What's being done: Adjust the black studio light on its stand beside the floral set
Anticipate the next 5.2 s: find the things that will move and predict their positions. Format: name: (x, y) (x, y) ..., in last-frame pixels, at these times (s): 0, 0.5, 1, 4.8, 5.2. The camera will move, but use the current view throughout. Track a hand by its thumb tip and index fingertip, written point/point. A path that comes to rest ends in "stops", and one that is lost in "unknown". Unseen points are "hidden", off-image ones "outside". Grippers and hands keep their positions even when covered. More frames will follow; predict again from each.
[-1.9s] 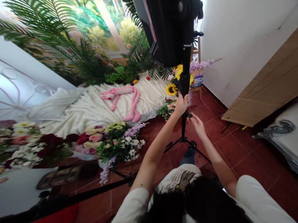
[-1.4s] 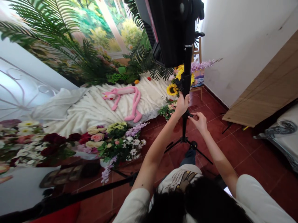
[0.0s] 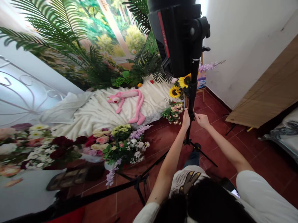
black studio light on tripod stand: (195, 71) (195, 72) (196, 76) (167, 152) (167, 152)
black light stand with softbox: (81, 200) (81, 200) (81, 200) outside outside
left hand: (185, 108)/(192, 110) (186, 108)/(192, 110) (188, 131)/(188, 125) (74, 197)/(60, 198) (62, 204)/(63, 199)
right hand: (194, 114)/(195, 120) (197, 113)/(198, 121) (197, 122)/(193, 127) outside/(22, 217) outside

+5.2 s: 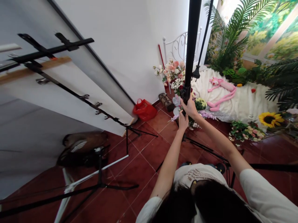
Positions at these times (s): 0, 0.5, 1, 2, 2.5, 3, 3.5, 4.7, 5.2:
black studio light on tripod stand: (275, 167) (275, 167) (275, 167) (275, 167) (275, 167) (275, 167) (275, 167) (275, 167) outside
black light stand with softbox: (189, 74) (188, 72) (187, 74) (187, 73) (187, 74) (187, 75) (188, 77) (200, 120) (200, 120)
left hand: (187, 113)/(185, 111) (186, 108)/(186, 106) (185, 108)/(186, 109) (185, 108)/(186, 110) (185, 108)/(186, 110) (186, 108)/(187, 109) (186, 108)/(186, 107) outside outside
right hand: (180, 99)/(183, 95) (178, 94)/(183, 91) (182, 94)/(182, 90) (189, 103)/(189, 104) (184, 107)/(186, 106) (184, 104)/(186, 106) (194, 129)/(193, 132) (281, 188)/(279, 187) outside

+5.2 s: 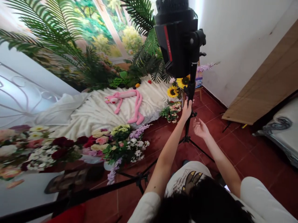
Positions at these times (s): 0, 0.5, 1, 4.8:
black studio light on tripod stand: (193, 71) (193, 72) (193, 73) (190, 88)
left hand: (191, 101)/(192, 100) (189, 99)/(193, 105) (189, 103)/(192, 108) (183, 101)/(190, 107)
right hand: (197, 120)/(196, 120) (194, 112)/(199, 117) (194, 113)/(199, 116) (196, 114)/(191, 115)

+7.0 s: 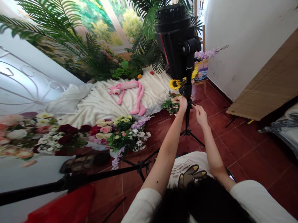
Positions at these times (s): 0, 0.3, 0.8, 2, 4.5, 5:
black studio light on tripod stand: (189, 72) (189, 73) (162, 134) stops
black light stand with softbox: (74, 181) (74, 181) (74, 181) outside outside outside
left hand: (186, 93)/(189, 96) (186, 93)/(190, 97) (172, 124)/(175, 127) (15, 200)/(53, 178) (1, 209)/(47, 175) (40, 190)/(55, 179)
right hand: (196, 107)/(191, 105) (196, 105)/(191, 106) (175, 108)/(174, 115) (51, 173)/(69, 173) outside (2, 211)/outside

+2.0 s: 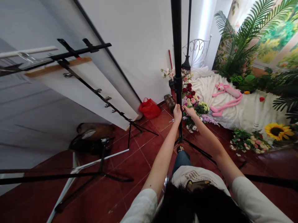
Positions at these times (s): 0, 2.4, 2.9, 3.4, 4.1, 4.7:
black light stand with softbox: (178, 81) (179, 80) (179, 83) (179, 87) stops
right hand: (183, 105)/(184, 111) (171, 90)/(174, 78) (173, 103)/(177, 96) (180, 114)/(182, 101) (184, 108)/(183, 106) (183, 107)/(186, 104)

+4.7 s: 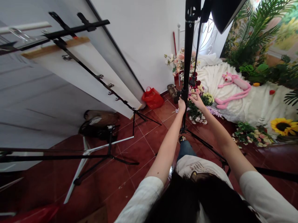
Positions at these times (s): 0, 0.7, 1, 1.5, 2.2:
right hand: (189, 97)/(191, 94) (186, 97)/(187, 99) (191, 96)/(185, 100) (191, 94)/(184, 100) (198, 113)/(196, 114)

